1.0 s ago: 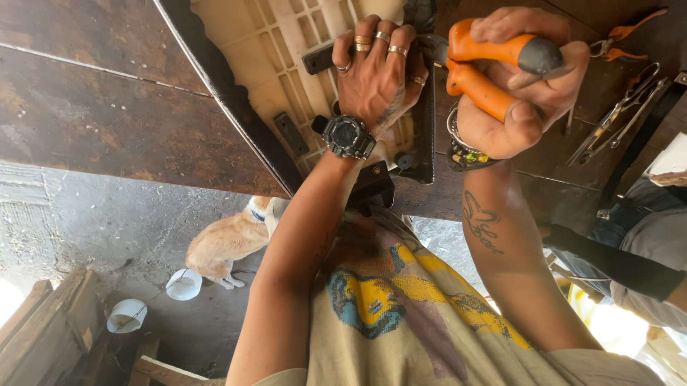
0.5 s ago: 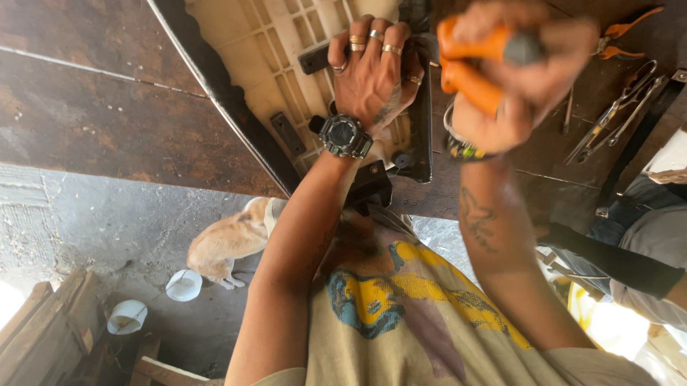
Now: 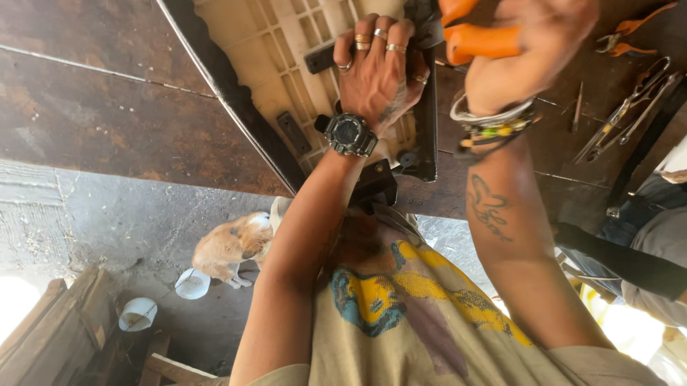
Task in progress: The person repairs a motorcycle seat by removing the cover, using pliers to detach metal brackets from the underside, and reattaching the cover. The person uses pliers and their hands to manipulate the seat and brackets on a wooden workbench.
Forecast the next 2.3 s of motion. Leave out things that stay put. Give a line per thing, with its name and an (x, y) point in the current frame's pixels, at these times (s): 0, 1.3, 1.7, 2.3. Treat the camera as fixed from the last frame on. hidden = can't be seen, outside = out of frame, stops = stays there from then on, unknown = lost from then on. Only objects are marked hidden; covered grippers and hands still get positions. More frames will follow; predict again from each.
large orange-handled pliers: (470, 27) hidden outside hidden

